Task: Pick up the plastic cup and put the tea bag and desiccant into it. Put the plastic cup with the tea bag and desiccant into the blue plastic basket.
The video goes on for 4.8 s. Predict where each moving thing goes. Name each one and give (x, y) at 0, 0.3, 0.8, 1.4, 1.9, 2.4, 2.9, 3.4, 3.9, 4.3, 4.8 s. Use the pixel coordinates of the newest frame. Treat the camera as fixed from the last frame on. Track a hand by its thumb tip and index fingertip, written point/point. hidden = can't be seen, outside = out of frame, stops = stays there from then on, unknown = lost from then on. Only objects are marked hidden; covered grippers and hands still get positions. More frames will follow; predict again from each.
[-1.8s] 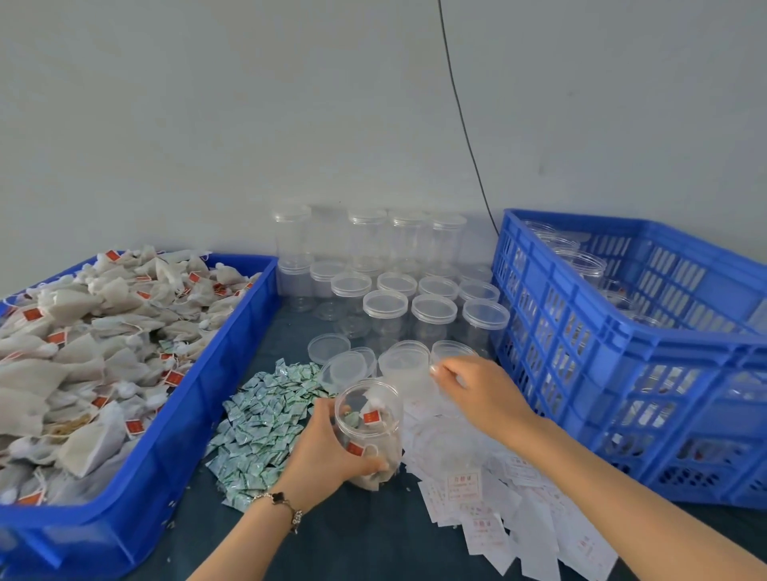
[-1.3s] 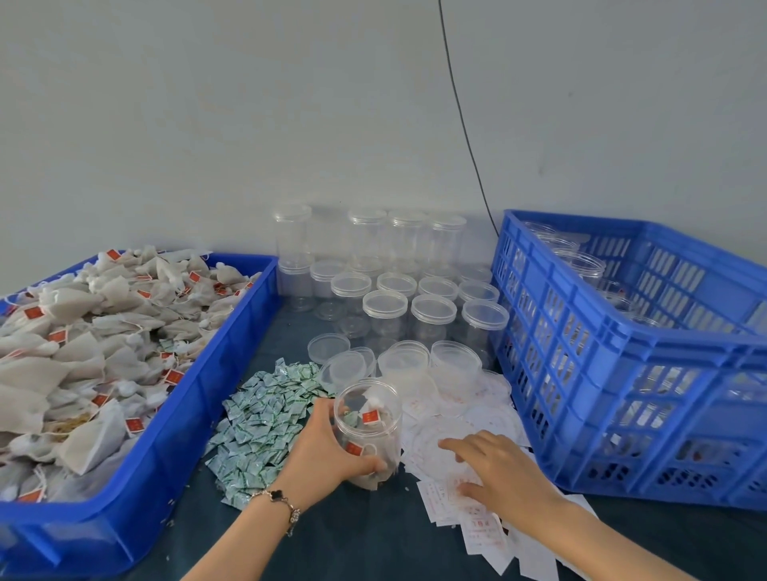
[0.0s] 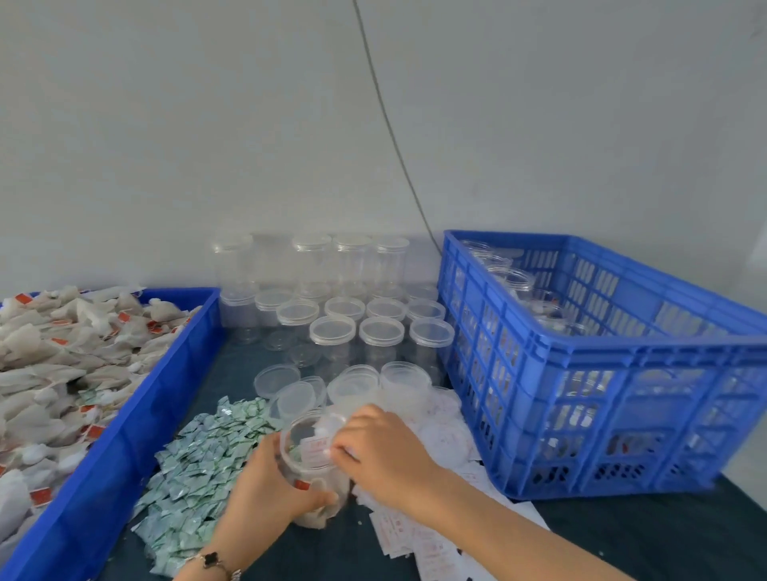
clear plastic cup: (315, 467) (391, 348) (563, 274) (518, 316) (518, 320) (531, 304) stops
clear plastic cup: (332, 351) (332, 351) (332, 351) (332, 351) (332, 351) (332, 351) (332, 351) (326, 349) (327, 327) (314, 355) (308, 420)
clear plastic lid: (332, 329) (332, 329) (332, 329) (332, 329) (332, 329) (332, 329) (332, 329) (323, 326) (321, 298) (319, 340) (310, 395)
white paper label: (319, 446) (420, 323) hidden hidden hidden hidden hidden hidden hidden hidden hidden
left hand: (337, 501)/(304, 440) (433, 390)/(401, 305) (568, 251)/(557, 228) (520, 317)/(515, 287) (530, 321)/(507, 301) (444, 313)/(426, 311) (269, 401)/(257, 401) (335, 353)/(308, 341) (344, 325)/(320, 303) (341, 388)/(316, 324) (336, 451)/(303, 396)
right hand: (332, 440)/(338, 445) (442, 351)/(434, 334) (587, 244)/(586, 232) (533, 313)/(534, 307) (531, 320)/(535, 313) (531, 273)/(530, 280) (348, 352)/(347, 352) (305, 327)/(334, 305) (300, 309)/(327, 276) (289, 370)/(311, 308) (273, 416)/(284, 358)

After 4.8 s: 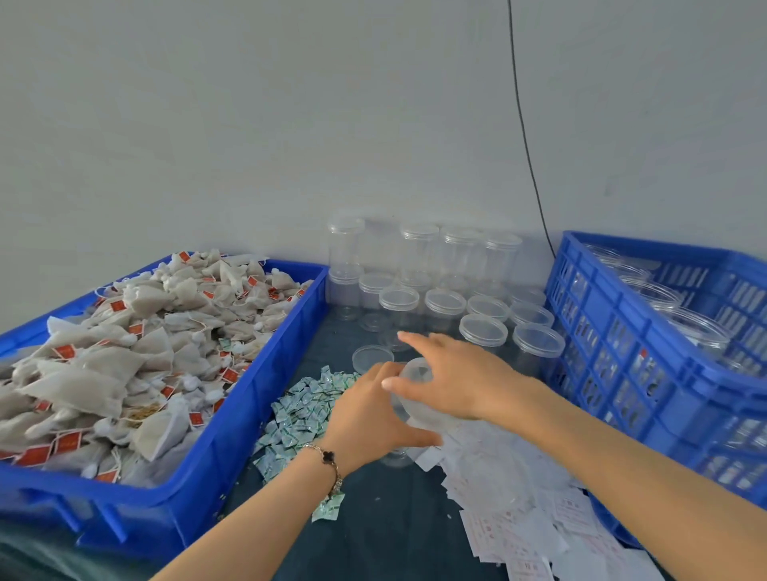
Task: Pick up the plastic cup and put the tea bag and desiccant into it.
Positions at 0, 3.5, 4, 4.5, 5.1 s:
clear plastic cup: (415, 405) hidden hidden (296, 359) (303, 365)
white tea bag with red tag: hidden hidden (83, 395) (269, 310) hidden
right hand: (389, 395)/(398, 341) (122, 383)/(147, 367) (74, 395)/(67, 384) (248, 314)/(257, 303) (251, 366)/(254, 357)

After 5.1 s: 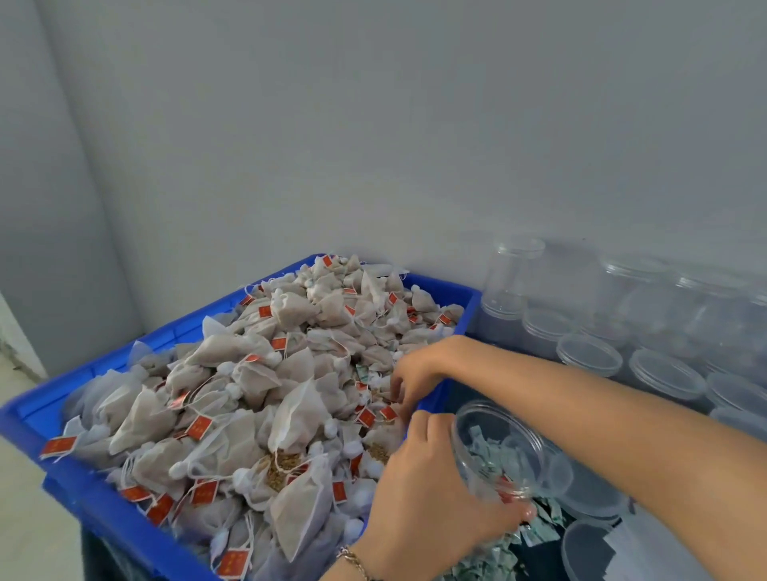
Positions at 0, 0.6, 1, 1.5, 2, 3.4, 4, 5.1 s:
clear plastic cup: (495, 461) (497, 474) (490, 457) (495, 473) (493, 498) (492, 463) (503, 478) outside
white tea bag with red tag: hidden (428, 330) (490, 420) hidden hidden hidden hidden hidden
green desiccant packet: hidden hidden hidden hidden hidden (508, 532) (577, 441) hidden
left hand: (533, 493)/(477, 410) (542, 505)/(474, 417) (534, 483)/(471, 413) (527, 507)/(470, 404) (518, 517)/(476, 435) (532, 506)/(475, 426) (543, 533)/(494, 438) outside
right hand: (395, 413)/(394, 397) (432, 324)/(427, 305) (472, 413)/(461, 390) (379, 401)/(372, 396) (388, 412)/(385, 412) (497, 544)/(494, 524) (554, 440)/(562, 426) outside

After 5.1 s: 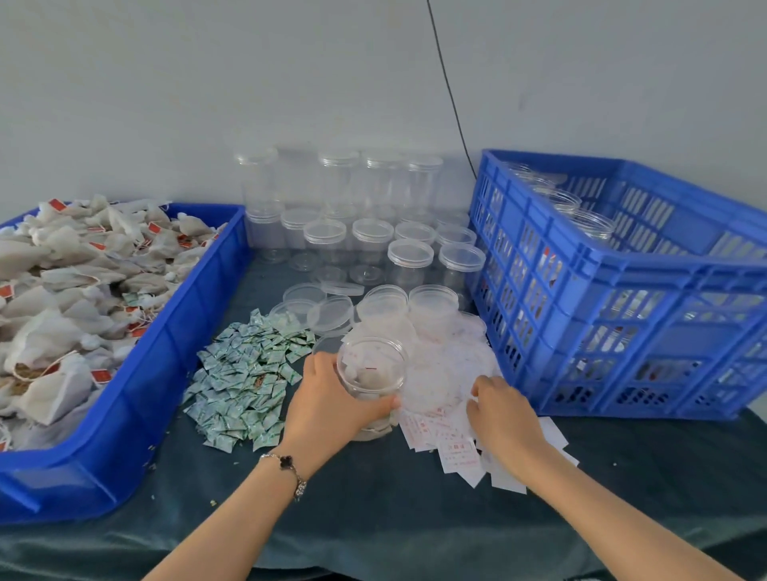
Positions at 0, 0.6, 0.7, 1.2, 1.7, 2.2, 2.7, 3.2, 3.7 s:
clear plastic cup: (370, 383) (400, 400) (400, 399) (400, 398) (398, 399) (404, 395) (674, 83) (673, 218) (629, 241)
green desiccant packet: hidden hidden hidden hidden hidden hidden (684, 116) (668, 235) hidden
white paper label: hidden hidden hidden (459, 391) (399, 378) (400, 389) hidden hidden hidden
left hand: (402, 403)/(359, 376) (431, 422)/(375, 380) (430, 422)/(375, 380) (427, 423)/(375, 379) (426, 424)/(375, 381) (434, 419)/(388, 367) outside/(666, 27) (683, 202)/(658, 189) (602, 247)/(605, 254)
right hand: (469, 396)/(472, 394) (463, 428)/(455, 413) (460, 427)/(451, 405) (465, 396)/(468, 378) (418, 370)/(396, 363) (452, 371)/(428, 365) (737, 64)/(739, 50) (713, 201)/(697, 197) (642, 254)/(625, 263)

